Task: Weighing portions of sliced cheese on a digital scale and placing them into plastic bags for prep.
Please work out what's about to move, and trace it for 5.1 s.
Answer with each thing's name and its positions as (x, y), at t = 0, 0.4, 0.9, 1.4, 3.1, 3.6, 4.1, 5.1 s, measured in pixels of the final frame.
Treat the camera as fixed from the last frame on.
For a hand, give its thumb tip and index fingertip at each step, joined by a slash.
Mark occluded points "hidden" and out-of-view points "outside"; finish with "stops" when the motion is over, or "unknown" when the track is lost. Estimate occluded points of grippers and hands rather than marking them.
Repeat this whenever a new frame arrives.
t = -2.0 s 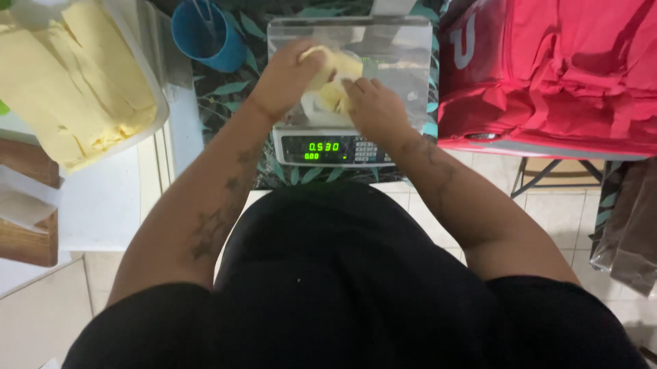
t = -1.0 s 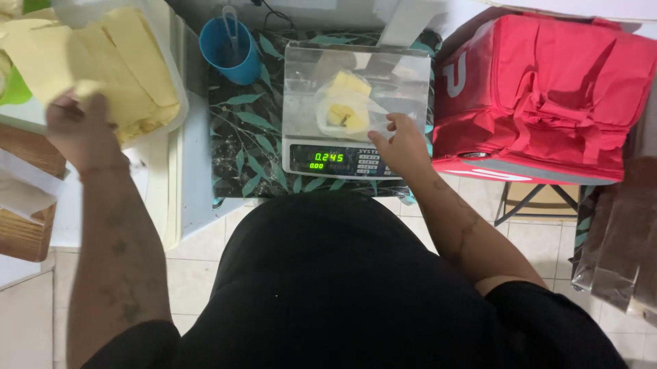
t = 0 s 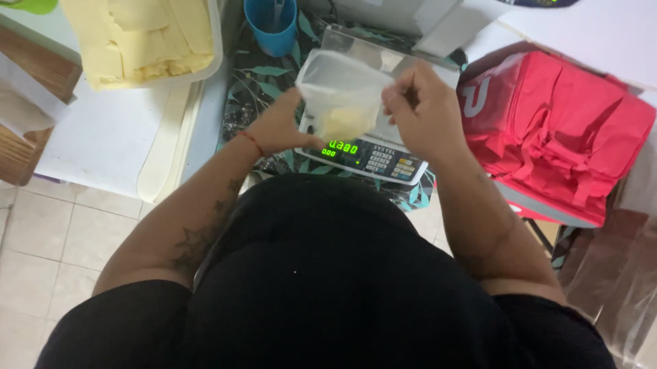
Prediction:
filled plastic bag of cheese: (344, 100) (347, 124) (302, 129) (221, 156) hidden hidden hidden hidden
thin clear plastic bag: (29, 100) (29, 100) (29, 100) (29, 100) (29, 100) (29, 100) outside (62, 174)
left hand: (318, 142)/(304, 86) (359, 127)/(367, 105) (292, 154)/(290, 119) (209, 138)/(210, 131) unknown
right hand: (388, 89)/(398, 94) (391, 89)/(400, 79) (309, 176)/(317, 127) (237, 188)/(232, 97) (264, 129)/(264, 116) (266, 132)/(265, 124) (263, 138)/(262, 134) (152, 154)/(137, 143)

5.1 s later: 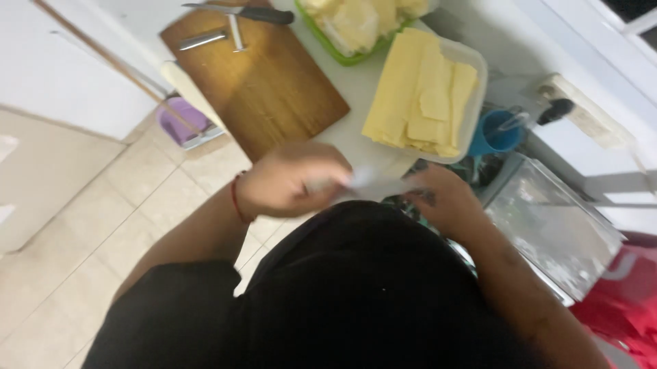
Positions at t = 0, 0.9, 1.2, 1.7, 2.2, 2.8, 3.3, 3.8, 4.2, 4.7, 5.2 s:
thin clear plastic bag: (368, 186) (421, 208) (406, 218) (413, 212) (415, 216) (442, 186) (404, 205) (436, 176) (422, 182) (420, 199) (422, 202)
left hand: (338, 192)/(344, 190) (413, 219)/(404, 207) (396, 220)/(409, 208) (400, 206)/(406, 199) (398, 218)/(387, 205) (405, 200)/(380, 194) (378, 188)/(365, 187) (423, 216)/(428, 219) (407, 227)/(433, 168) (404, 225)/(400, 202) (417, 116)/(395, 73)
right hand: (414, 203)/(412, 191) (426, 223)/(436, 222) (422, 222)/(427, 217) (433, 220)/(435, 207) (429, 217)/(429, 206) (446, 208)/(446, 204) (412, 229)/(417, 216) (437, 203)/(445, 199) (431, 210)/(447, 206) (439, 210)/(448, 212) (445, 216)/(455, 217)

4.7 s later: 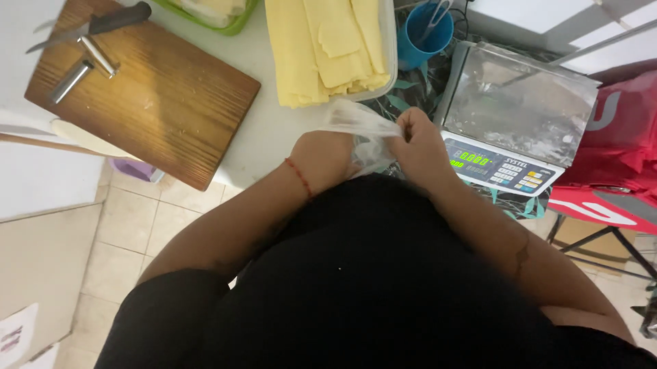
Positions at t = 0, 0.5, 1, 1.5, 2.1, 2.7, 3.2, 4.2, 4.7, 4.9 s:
thin clear plastic bag: (364, 133) (366, 136) (369, 137) (368, 138) (368, 139) (367, 141) (364, 141) (374, 162) (389, 125) (398, 120)
bunch of cheese slices: (331, 27) (331, 27) (338, 27) (315, 16) (306, 16) (308, 46) (314, 46) (367, 135) (369, 148) (373, 141)
left hand: (360, 168)/(348, 145) (326, 37)/outside (339, 38)/(305, 14) (303, 5)/outside (301, 9)/outside (292, 45)/(305, 30) (314, 58)/(283, 27) (349, 155)/(354, 111) (353, 157)/(360, 134) (354, 149)/(364, 117)
right hand: (390, 135)/(400, 133) (400, 139)/(411, 134) (397, 141)/(408, 136) (397, 139)/(410, 136) (395, 140)/(410, 140) (397, 143)/(411, 142) (396, 143)/(410, 140) (402, 120)/(404, 119) (396, 138)/(394, 144) (401, 141)/(402, 143)

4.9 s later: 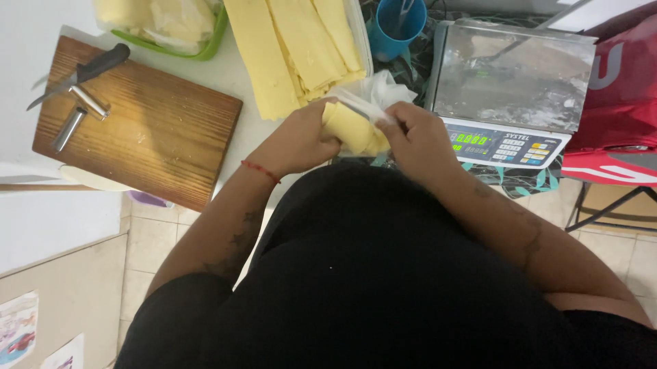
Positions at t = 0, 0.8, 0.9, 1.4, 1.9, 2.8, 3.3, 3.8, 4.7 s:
thin clear plastic bag: (375, 103) (402, 92) (408, 98) (393, 56) (434, 66) (479, 80) (436, 75) (445, 65) (480, 82)
bunch of cheese slices: (352, 128) (376, 113) (378, 117) (398, 81) (435, 73) (468, 77) (436, 75) (455, 72) (484, 85)
left hand: (336, 140)/(341, 106) (363, 118)/(355, 98) (368, 123)/(364, 103) (380, 93)/(391, 71) (417, 82)/(433, 47) (395, 71)/(389, 71) (406, 63)/(404, 74) (411, 27)/(399, 42) (449, 88)/(439, 82)
right hand: (381, 123)/(384, 125) (407, 136)/(417, 143) (412, 137)/(423, 137) (443, 94)/(445, 83) (432, 91)/(436, 81) (459, 88)/(464, 90) (468, 85)/(471, 86) (468, 86)/(474, 89) (489, 121)/(492, 121)

